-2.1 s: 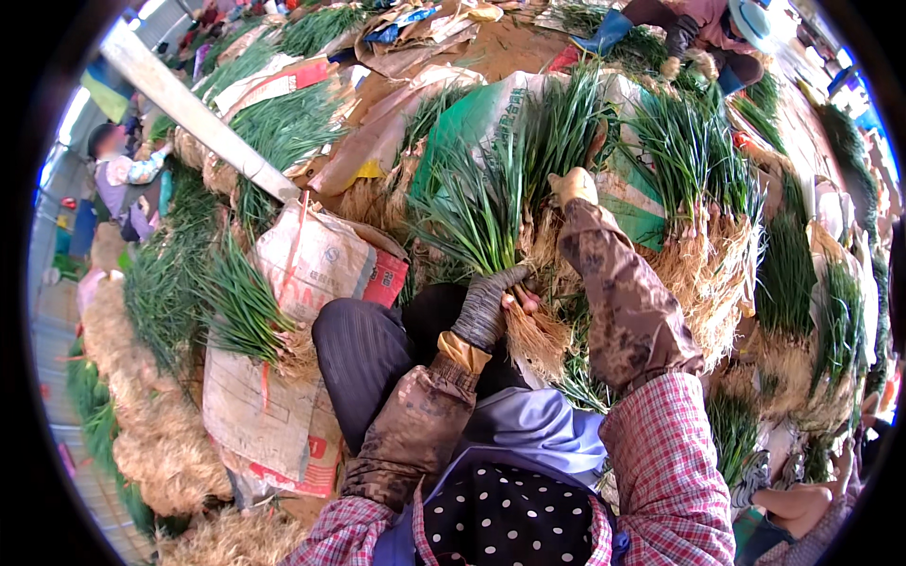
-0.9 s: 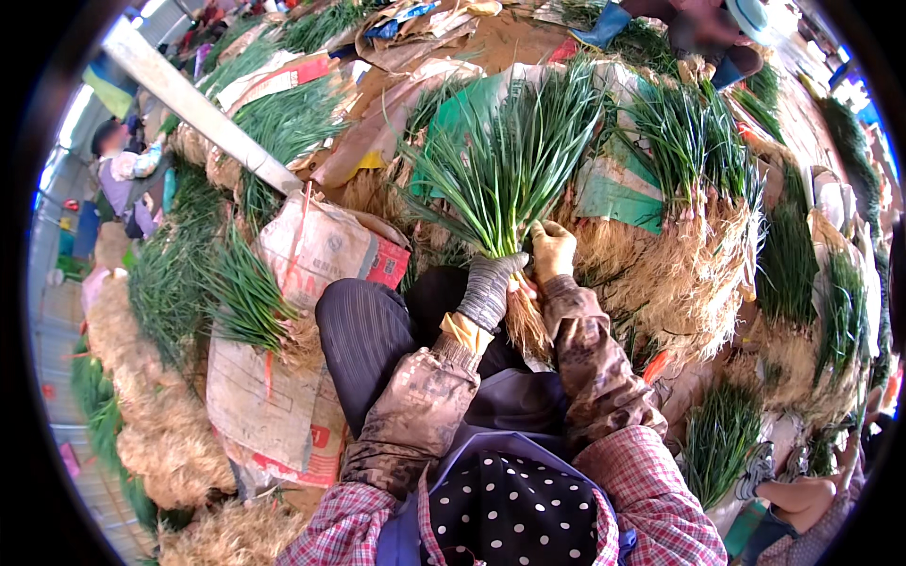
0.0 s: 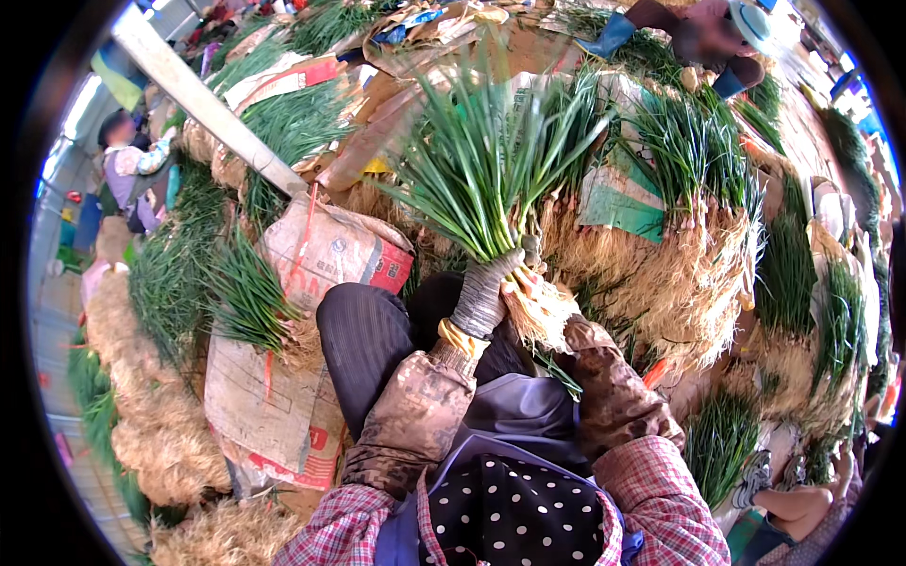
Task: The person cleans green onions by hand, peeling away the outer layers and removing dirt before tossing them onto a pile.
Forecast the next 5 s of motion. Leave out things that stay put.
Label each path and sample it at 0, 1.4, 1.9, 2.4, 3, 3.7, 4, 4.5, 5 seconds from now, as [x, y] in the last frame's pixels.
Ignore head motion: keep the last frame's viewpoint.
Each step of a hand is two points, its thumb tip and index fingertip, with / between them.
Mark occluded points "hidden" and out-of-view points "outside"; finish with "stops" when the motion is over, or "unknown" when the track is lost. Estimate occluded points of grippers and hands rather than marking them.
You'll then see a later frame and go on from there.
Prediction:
bunch of green onions: [494, 231] [499, 238] [502, 238] [509, 238] [504, 241] [474, 237] [475, 238] [482, 241] [484, 240]
left hand: [522, 257]/[522, 243] [522, 263]/[521, 254] [522, 262]/[527, 260] [525, 264]/[531, 273] [525, 274]/[535, 266] [494, 251]/[498, 238] [503, 259]/[505, 248] [503, 257]/[514, 249] [501, 261]/[512, 250]
right hand: [541, 282]/[527, 271] [532, 238]/[526, 243] [535, 236]/[525, 234] [542, 225]/[533, 227] [535, 235]/[526, 245] [519, 219]/[522, 220] [522, 253]/[526, 249] [527, 222]/[514, 233] [506, 259]/[506, 258]

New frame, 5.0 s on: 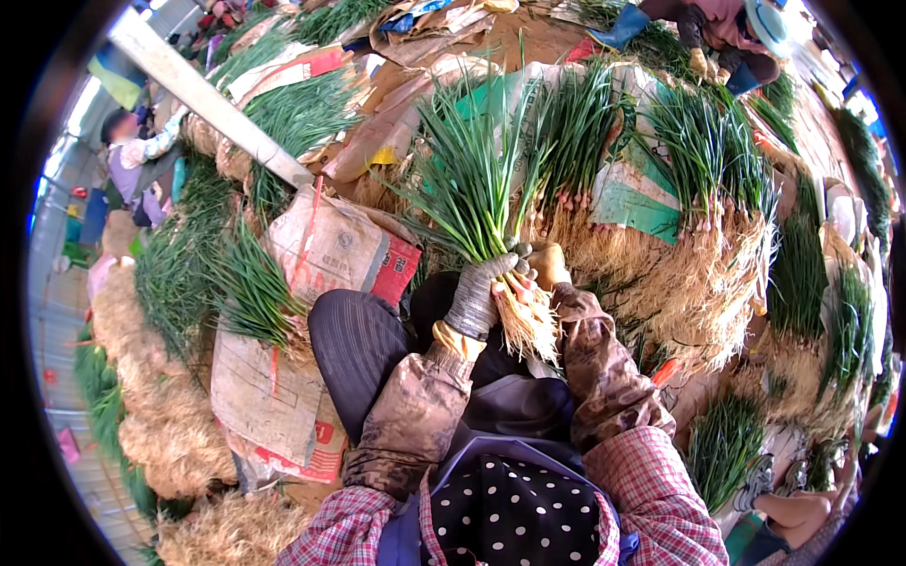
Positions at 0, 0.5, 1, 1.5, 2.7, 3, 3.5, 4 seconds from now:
bunch of green onions: [488, 238] [481, 236] [489, 240] [480, 239] [483, 241] [471, 235] [492, 237] [515, 244]
left hand: [506, 261]/[517, 248] [508, 253]/[509, 238] [510, 258]/[519, 252] [505, 258]/[515, 249] [506, 263]/[511, 251] [499, 254]/[506, 237] [514, 259]/[520, 247] [535, 275]/[538, 270]
right hand: [512, 256]/[511, 255] [525, 225]/[527, 225] [530, 291]/[528, 278] [517, 246]/[515, 246] [536, 285]/[533, 283] [586, 395]/[592, 389] [569, 205]/[578, 202] [548, 245]/[553, 248]

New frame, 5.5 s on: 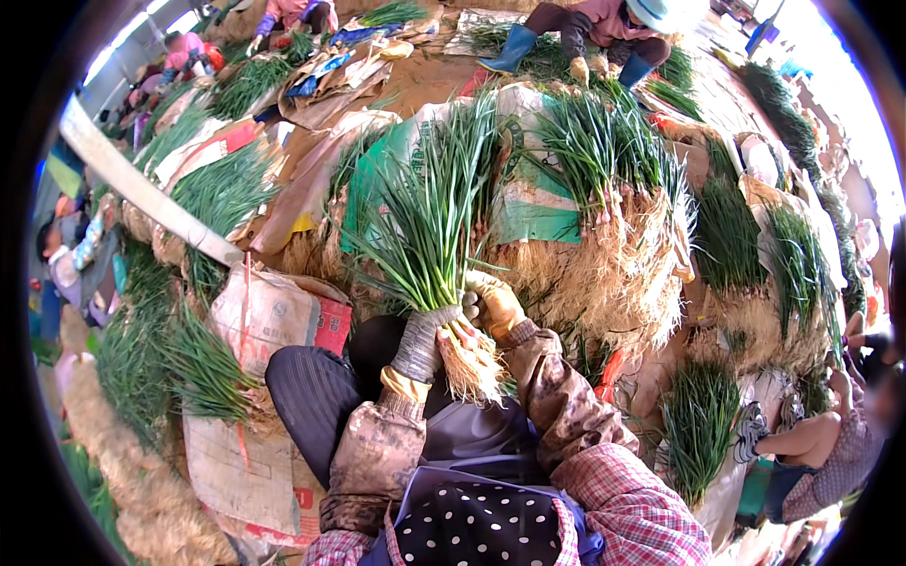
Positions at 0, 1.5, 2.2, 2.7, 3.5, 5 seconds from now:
bunch of green onions: [436, 280] [506, 268] [503, 265] [508, 273] [501, 269] [505, 276]
left hand: [456, 309]/[465, 299] [529, 298]/[541, 305] [527, 297]/[537, 304] [528, 303]/[541, 302] [521, 303]/[534, 297] [526, 303]/[535, 321]
right hand: [468, 279]/[463, 281] [545, 267]/[542, 273] [594, 227]/[598, 226] [556, 288]/[537, 300] [565, 254]/[571, 251] [539, 275]/[547, 275]

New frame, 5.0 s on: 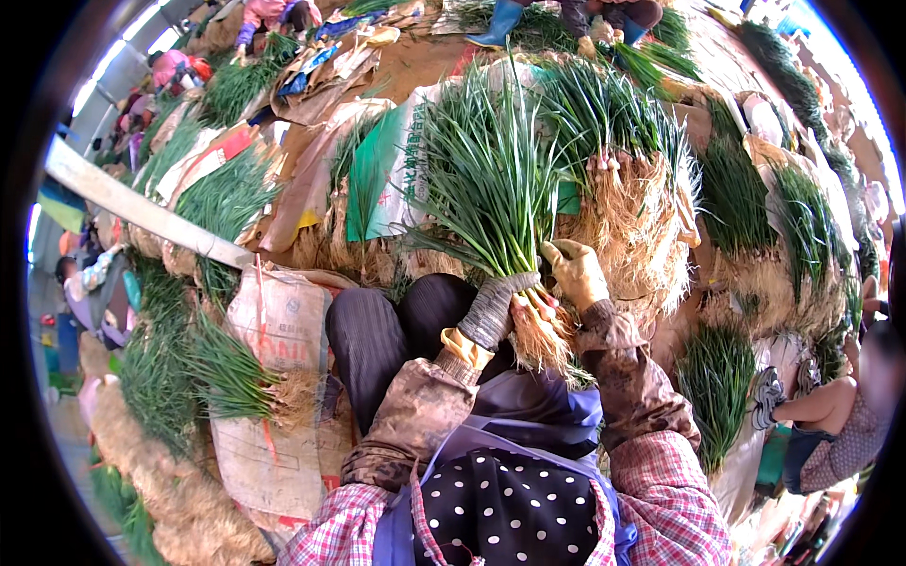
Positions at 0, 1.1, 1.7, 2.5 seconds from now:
single green onion: hidden [587, 213] [609, 203] hidden
left hand: [533, 277]/[544, 294] [534, 287]/[545, 288] [524, 285]/[536, 274] [519, 278]/[534, 261]
right hand: [545, 248]/[554, 247] [578, 244]/[577, 242] [599, 239]/[600, 235] [602, 357]/[607, 342]

